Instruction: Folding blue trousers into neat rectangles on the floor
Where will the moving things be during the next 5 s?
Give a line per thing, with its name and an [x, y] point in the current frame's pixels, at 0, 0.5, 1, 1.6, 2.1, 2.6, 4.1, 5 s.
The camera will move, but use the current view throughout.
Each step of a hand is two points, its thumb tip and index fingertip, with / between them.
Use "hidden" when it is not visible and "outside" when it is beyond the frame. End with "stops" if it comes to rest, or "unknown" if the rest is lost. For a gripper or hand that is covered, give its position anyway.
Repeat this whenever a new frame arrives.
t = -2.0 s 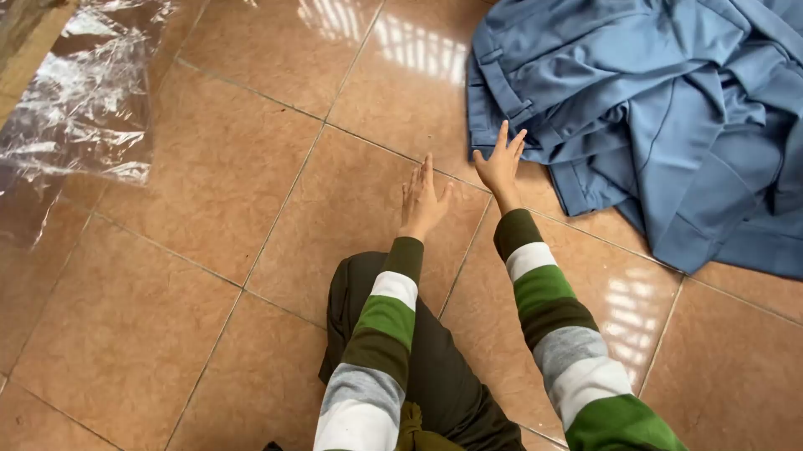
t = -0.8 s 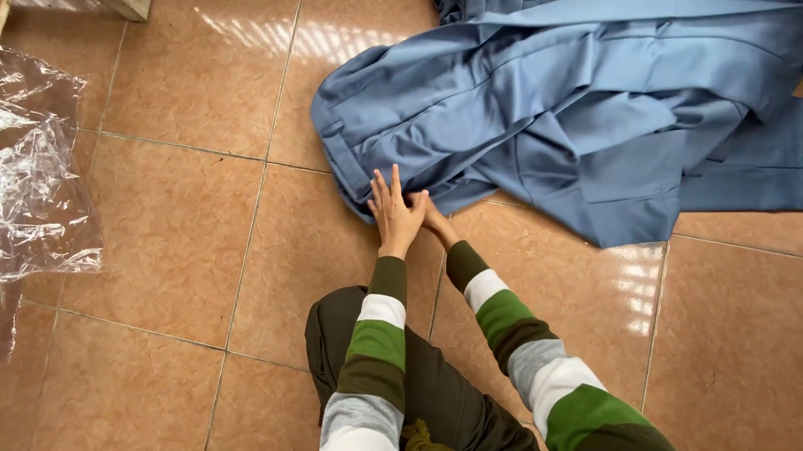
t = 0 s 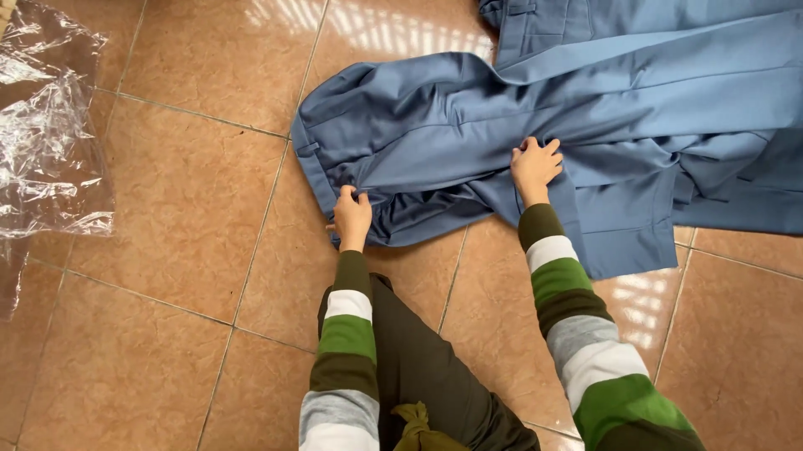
blue trousers: [514, 132] [434, 116] [315, 230] [248, 161] [178, 244] [133, 408] outside outside
left hand: [360, 192]/[358, 193] [274, 174]/[269, 165] [150, 247]/[164, 242] [205, 294]/[212, 298] [224, 401]/[200, 400] outside outside outside
right hand: [513, 150]/[523, 151] [439, 144]/[462, 93] [384, 278]/[360, 205] [328, 107]/[326, 95] [210, 212]/[207, 186] [175, 369]/[159, 335] [164, 412]/[111, 435] [137, 383]/[105, 397]

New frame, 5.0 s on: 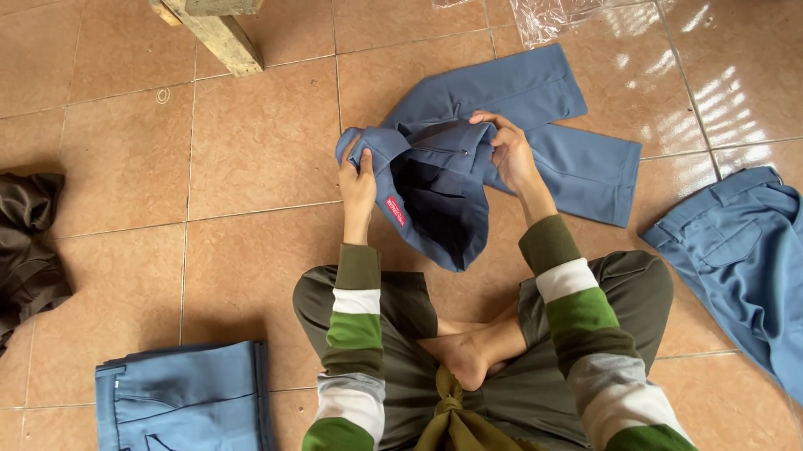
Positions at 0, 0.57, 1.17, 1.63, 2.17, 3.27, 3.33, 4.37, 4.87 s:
blue trousers: [464, 150] [473, 154] [477, 153] [472, 152] [444, 161] [424, 167] [426, 166] [427, 176] [422, 177]
left hand: [368, 152]/[361, 138] [412, 194]/[403, 140] [409, 157]/[416, 136] [430, 155]/[403, 144] [353, 145]/[331, 123] [262, 101]/[236, 91] [243, 100]/[233, 104] [219, 87]/[219, 95] [215, 94]/[222, 101]
right hand: [490, 141]/[473, 121] [467, 148]/[453, 137] [438, 167]/[432, 161] [416, 157]/[416, 136] [445, 166]/[443, 150] [467, 213]/[464, 188] [479, 197]/[472, 180] [490, 218]/[490, 204] [467, 222]/[469, 226]

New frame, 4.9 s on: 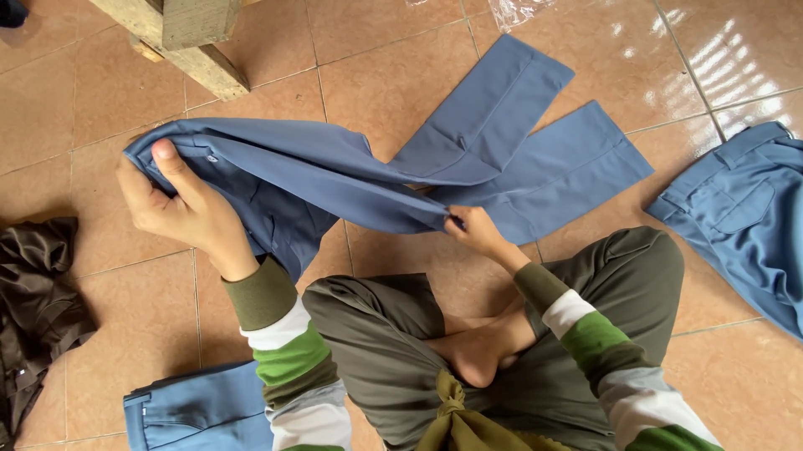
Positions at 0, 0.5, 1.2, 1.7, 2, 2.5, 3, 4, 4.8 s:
blue trousers: [389, 188] [397, 179] [468, 82] [445, 175] [457, 178] [432, 179] [413, 187] [393, 188] [391, 194]
left hand: [155, 142]/[166, 146] [174, 132]/[173, 140] [248, 125]/[247, 118] [305, 250]/[285, 241] [418, 220]/[386, 199] [390, 225]/[355, 207] [415, 235]/[414, 214] [410, 234]/[376, 223] [435, 246]/[382, 230]
right hand: [450, 224]/[453, 227] [467, 167]/[471, 163] [582, 2]/outside [487, 207]/[487, 202] [491, 222]/[494, 213] [484, 218]/[485, 211] [446, 228]/[441, 197] [493, 165]/[504, 137] [478, 143]/[473, 141]

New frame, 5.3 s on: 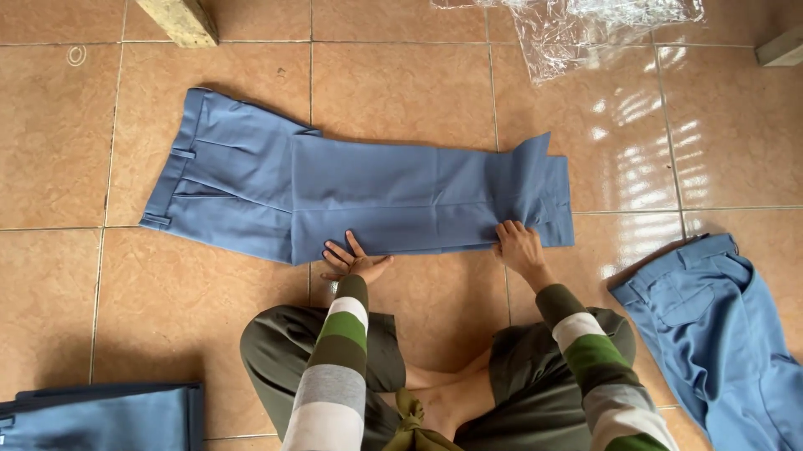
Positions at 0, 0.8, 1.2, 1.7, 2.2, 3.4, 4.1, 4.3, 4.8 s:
blue trousers: [358, 198] [356, 199] [354, 199] [359, 198] [361, 195] [374, 194] [364, 201] [366, 199] [370, 196]
left hand: [393, 256]/[344, 231] [395, 259]/[341, 233] [393, 260]/[339, 233] [392, 261]/[342, 234] [391, 256]/[343, 231] [302, 225]/[269, 206] [360, 225]/[335, 198] stops
right hand: [499, 244]/[501, 233] [544, 251]/[535, 220] [545, 223]/[568, 221] [552, 205]/[562, 202] [432, 228]/[444, 202] [464, 233]/[481, 205] [456, 209]/[465, 184] [527, 200]/[545, 179] [427, 196]/[431, 172]

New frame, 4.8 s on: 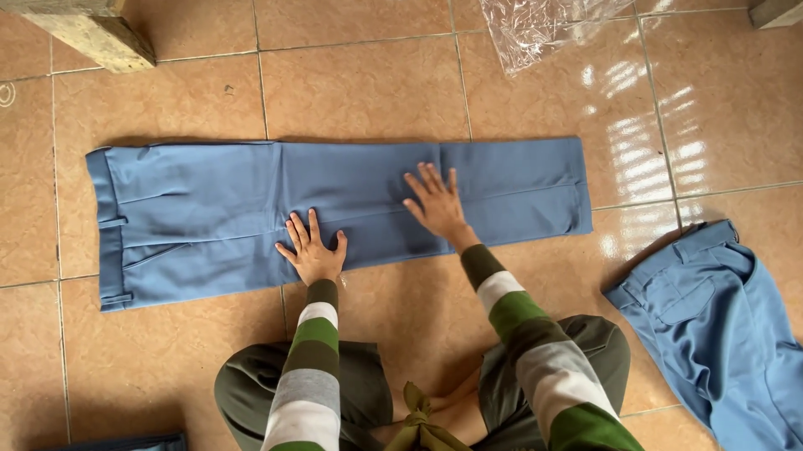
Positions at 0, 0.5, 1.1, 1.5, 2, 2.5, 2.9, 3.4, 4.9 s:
blue trousers: [345, 207] [337, 207] [333, 211] [305, 216] [338, 216] [416, 213] [399, 215] [371, 215] [373, 218]
left hand: [340, 234]/[311, 209] [335, 236]/[305, 211] [337, 238]/[308, 213] [335, 238]/[305, 214] [355, 244]/[325, 217] [391, 256]/[382, 227] [394, 255]/[385, 227] [389, 255]/[377, 225] [393, 264]/[401, 244]
right hand: [405, 200]/[407, 174] [529, 176]/[544, 156] [553, 190]/[570, 179] [462, 205]/[480, 185] [491, 212]/[508, 187] [565, 211]/[584, 195] [501, 201]/[510, 193] [392, 236]/[406, 209] [509, 204]/[532, 184]

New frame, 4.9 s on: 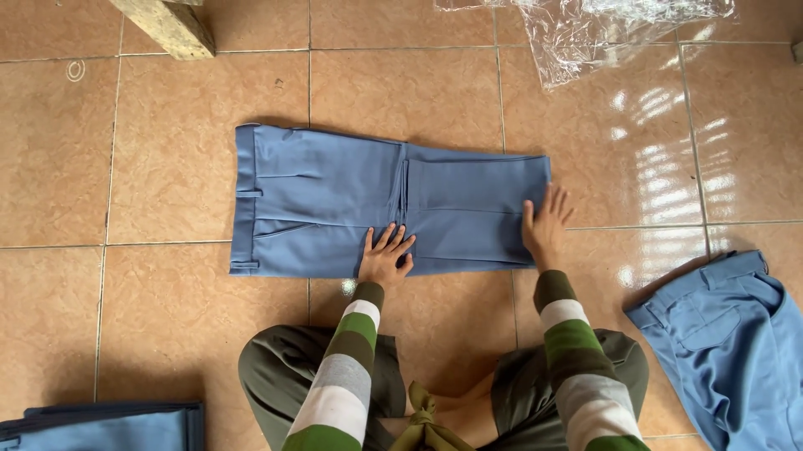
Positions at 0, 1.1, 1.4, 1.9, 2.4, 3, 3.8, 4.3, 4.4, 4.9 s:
blue trousers: [391, 207] [391, 207] [393, 207] [390, 209] [372, 209] [438, 210] [456, 204] [431, 208] stops
left hand: [408, 253]/[417, 234] [405, 252]/[412, 233] [404, 252]/[412, 234] [409, 252]/[416, 234] [409, 251]/[415, 233] [387, 236]/[365, 211] [382, 238]/[370, 216] [381, 237]/[367, 214] [370, 234]/[360, 214] [358, 229]/[357, 216]
right hand: [525, 202]/[549, 184] [453, 234]/[461, 204] [509, 208]/[522, 193] [517, 219]/[539, 210] [453, 237]/[470, 207] [528, 232]/[547, 202] [548, 193]/[558, 175] [402, 214]/[409, 194] [383, 221]/[392, 199] [360, 220]/[367, 204]

